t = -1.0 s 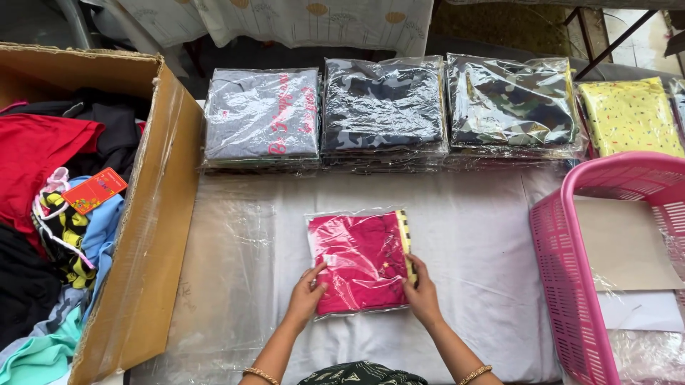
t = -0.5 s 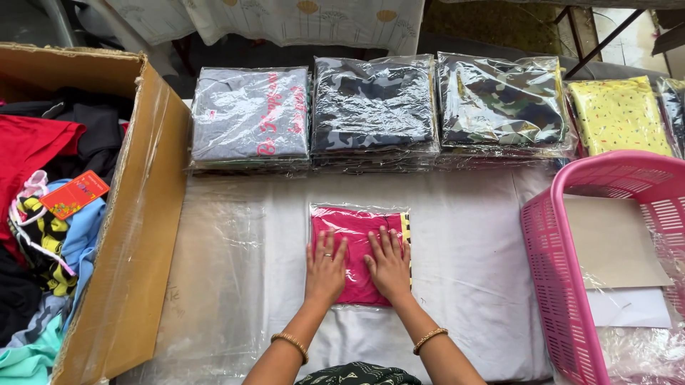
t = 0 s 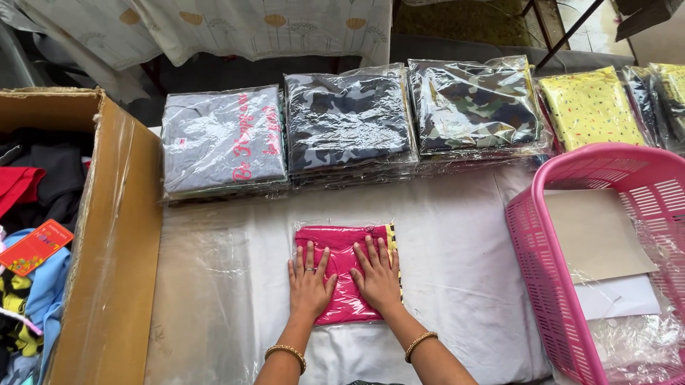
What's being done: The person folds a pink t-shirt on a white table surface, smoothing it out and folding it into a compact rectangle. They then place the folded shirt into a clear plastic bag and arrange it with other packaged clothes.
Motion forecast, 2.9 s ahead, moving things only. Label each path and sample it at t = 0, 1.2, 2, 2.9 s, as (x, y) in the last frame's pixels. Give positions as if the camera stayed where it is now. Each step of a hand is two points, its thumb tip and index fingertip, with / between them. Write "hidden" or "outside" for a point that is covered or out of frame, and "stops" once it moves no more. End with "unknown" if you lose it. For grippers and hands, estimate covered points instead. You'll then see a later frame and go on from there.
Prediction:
pink t-shirt in clear plastic bag: (346, 273) (338, 268) (348, 266) (219, 131)
left hand: (336, 274)/(327, 247) (334, 293)/(323, 265) (315, 305)/(306, 291) (179, 162)/(157, 144)
right hand: (351, 269)/(357, 242) (353, 292)/(359, 263) (388, 299)/(392, 286) (275, 160)/(280, 138)

